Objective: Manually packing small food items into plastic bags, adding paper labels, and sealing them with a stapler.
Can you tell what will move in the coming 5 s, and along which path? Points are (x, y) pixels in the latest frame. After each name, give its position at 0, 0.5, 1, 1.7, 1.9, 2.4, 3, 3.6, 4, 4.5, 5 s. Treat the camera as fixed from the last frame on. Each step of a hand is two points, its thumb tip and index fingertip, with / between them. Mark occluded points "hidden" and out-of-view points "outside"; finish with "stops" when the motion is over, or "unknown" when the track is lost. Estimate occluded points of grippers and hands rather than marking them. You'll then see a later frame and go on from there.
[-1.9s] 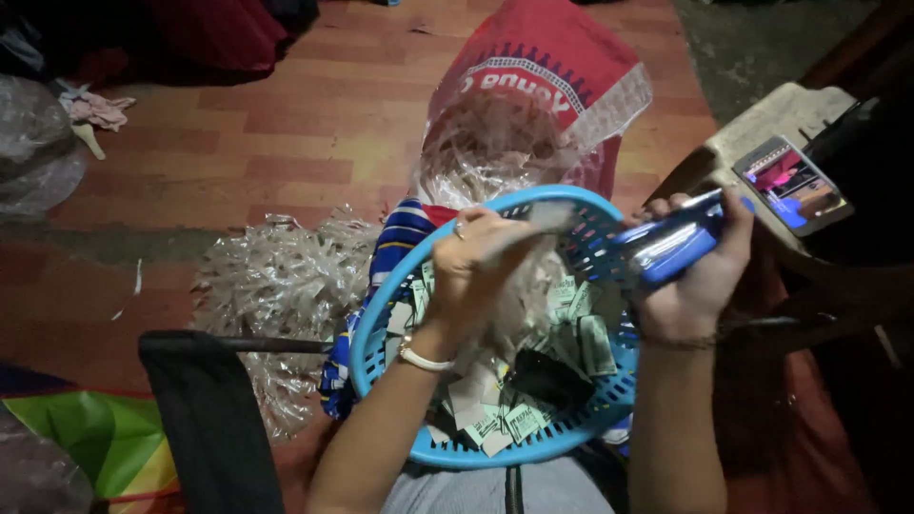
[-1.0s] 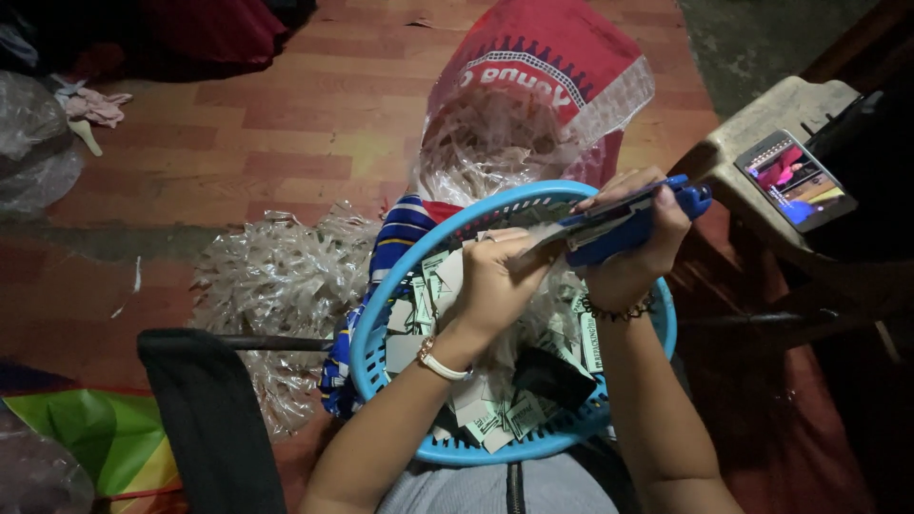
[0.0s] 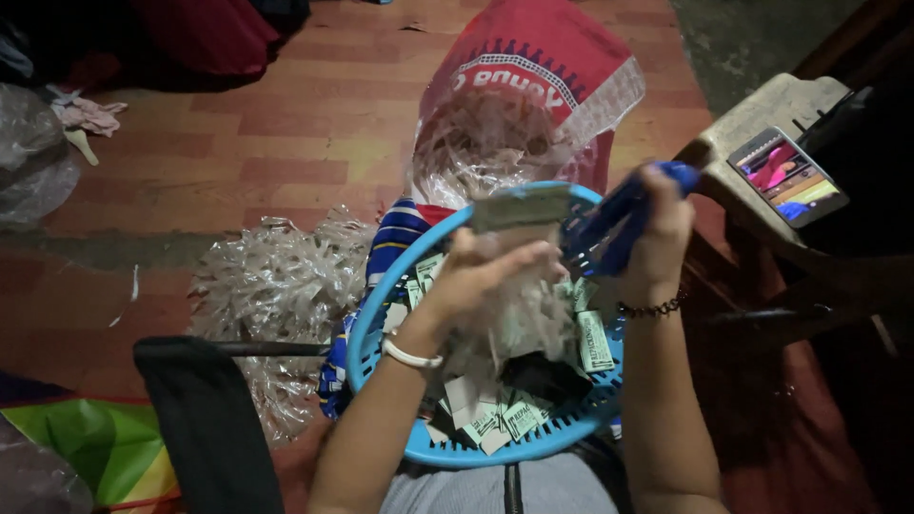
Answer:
blue stapler: (626, 218) (559, 274) (570, 312) stops
bundle of clear packets with green label: (520, 286) (496, 289) (509, 290) (514, 297) stops
left hand: (557, 254)/(550, 269) (546, 253)/(546, 241) (538, 238)/(534, 229) (545, 251)/(534, 248) (547, 250)/(537, 249) (542, 252)/(531, 251) (539, 252)/(530, 252) (535, 257)/(526, 258) stops
right hand: (646, 166)/(633, 192) (542, 263)/(558, 240) (528, 213)/(528, 233) (546, 218)/(538, 227) (540, 220)/(534, 230) (524, 219)/(518, 231) (526, 223)/(520, 233) (525, 223)/(520, 237) (527, 225)/(523, 240) (527, 225)/(521, 236) (524, 225)/(519, 234)

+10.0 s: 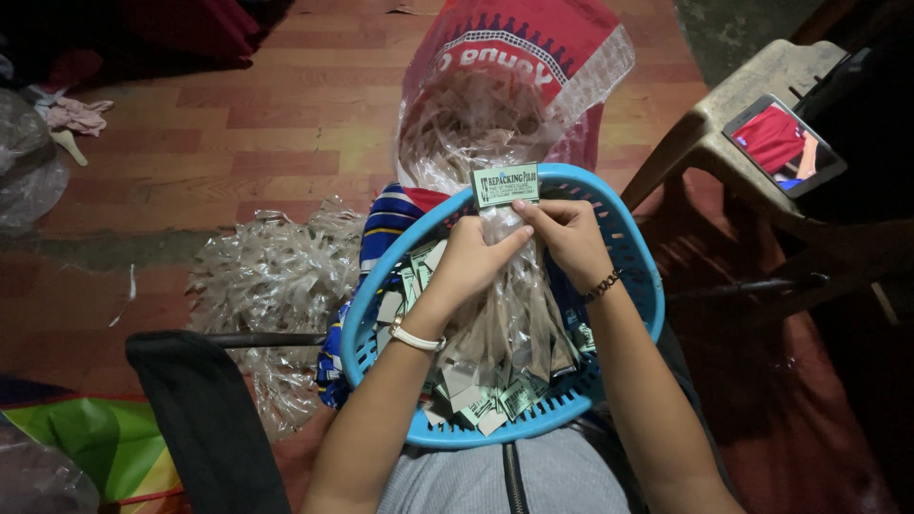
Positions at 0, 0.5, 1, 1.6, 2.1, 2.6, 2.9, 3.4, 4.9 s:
bundle of clear packets with green label: (504, 284) (504, 284) (505, 285) (506, 283) (505, 283) (505, 283) (516, 273) (351, 236) hidden
left hand: (532, 234)/(515, 253) (532, 235)/(513, 254) (534, 235)/(516, 254) (534, 234)/(517, 251) (534, 234)/(512, 256) (534, 234)/(513, 256) (538, 225)/(528, 241) (293, 161)/(326, 171) (300, 181)/(272, 160)
right hand: (517, 207)/(512, 216) (518, 205)/(512, 217) (511, 202)/(506, 212) (514, 204)/(508, 212) (514, 204)/(510, 213) (514, 206)/(510, 216) (540, 195)/(538, 221) (558, 178)/(534, 206) (521, 187)/(507, 211)

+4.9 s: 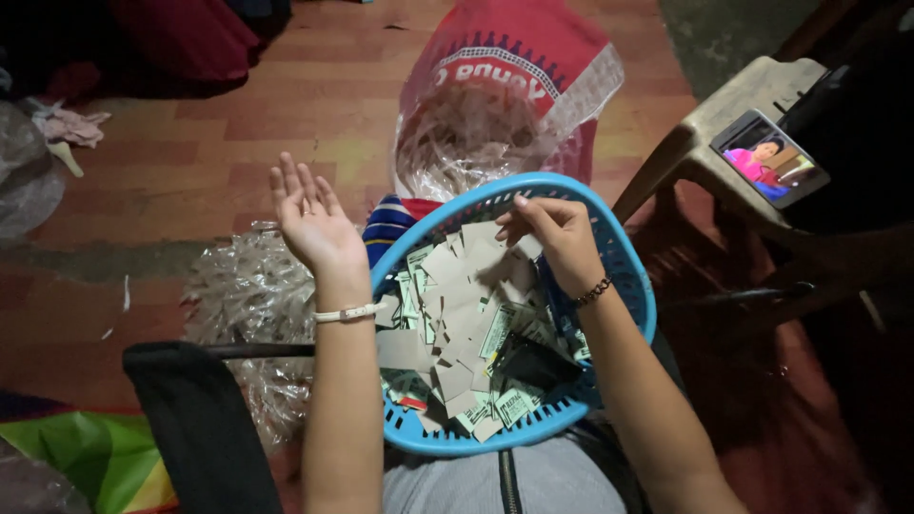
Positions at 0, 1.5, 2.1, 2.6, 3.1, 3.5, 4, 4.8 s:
blue plastic basket of paper labels: (500, 316) (500, 316) (501, 318) (497, 306) (491, 292) (491, 295) stops
left hand: (297, 192)/(270, 171) (470, 109)/(485, 106) (505, 181)/(509, 181) (499, 182)/(497, 197) (493, 181)/(484, 204) (494, 177)/(481, 205) stops
right hand: (513, 198)/(500, 220) (661, 68)/(662, 43) (855, 260)/(884, 275) (504, 109)/(498, 78) (420, 181)/(424, 160) (420, 180)/(408, 165) (428, 169)/(428, 170) (436, 173)/(441, 170)

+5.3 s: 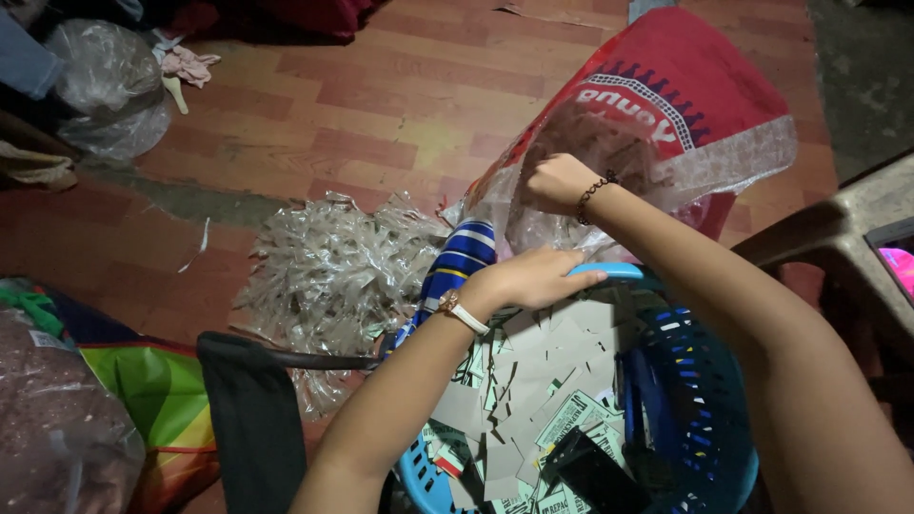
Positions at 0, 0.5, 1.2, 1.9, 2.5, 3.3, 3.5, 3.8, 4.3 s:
blue plastic basket of paper labels: (574, 404) (572, 405) (574, 407) (569, 418) (572, 447) stops
unlabeled bunch of clear packets: hidden (549, 204) (571, 169) (714, 243) (588, 295) (591, 324) (602, 301) (614, 277) (570, 272)
left hand: (605, 277)/(572, 288) (603, 275)/(570, 285) (602, 274)/(575, 282) (593, 238)/(592, 237) (628, 301)/(629, 300) (647, 363)/(629, 342) (636, 357)/(627, 335) (624, 307)/(629, 322) (598, 252)/(611, 261)
right hand: (530, 202)/(540, 198) (536, 186)/(549, 184) (585, 132)/(591, 133) (789, 201)/(787, 195) (619, 259)/(612, 243) (643, 271)/(636, 215) (674, 227)/(678, 179) (734, 169)/(737, 167) (683, 263)/(692, 251)

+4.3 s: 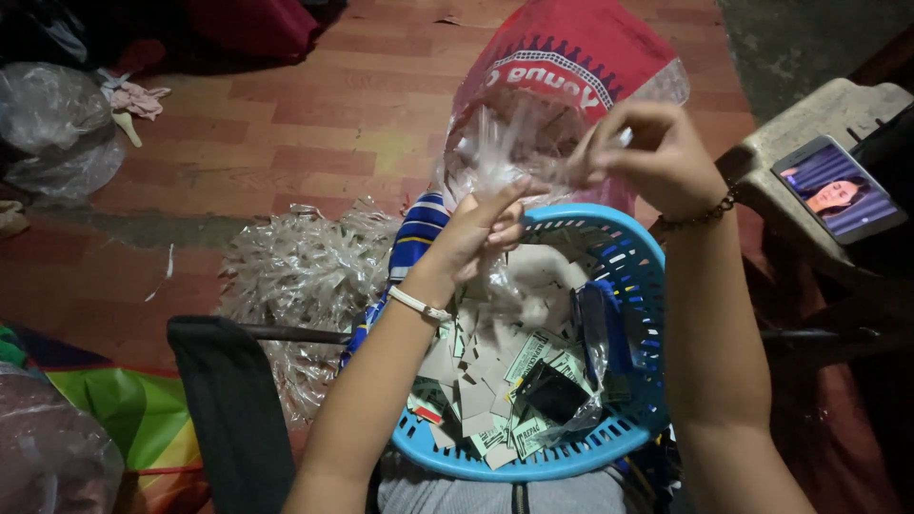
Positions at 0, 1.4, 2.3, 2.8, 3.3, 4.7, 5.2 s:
unlabeled bunch of clear packets: (503, 200) (517, 222) (515, 225) (518, 228) (527, 229) (546, 260) (532, 255)
left hand: (523, 180)/(541, 194) (528, 174)/(551, 178) (527, 177)/(545, 183) (540, 179)/(542, 176) (532, 192)/(561, 194) (528, 208)/(586, 301) (548, 207)/(574, 189)
right hand: (585, 168)/(591, 158) (534, 245)/(538, 238) (543, 146)/(563, 134) (535, 182)/(558, 173) (546, 166)/(569, 164) (554, 176)/(575, 167) (546, 178)/(563, 167)

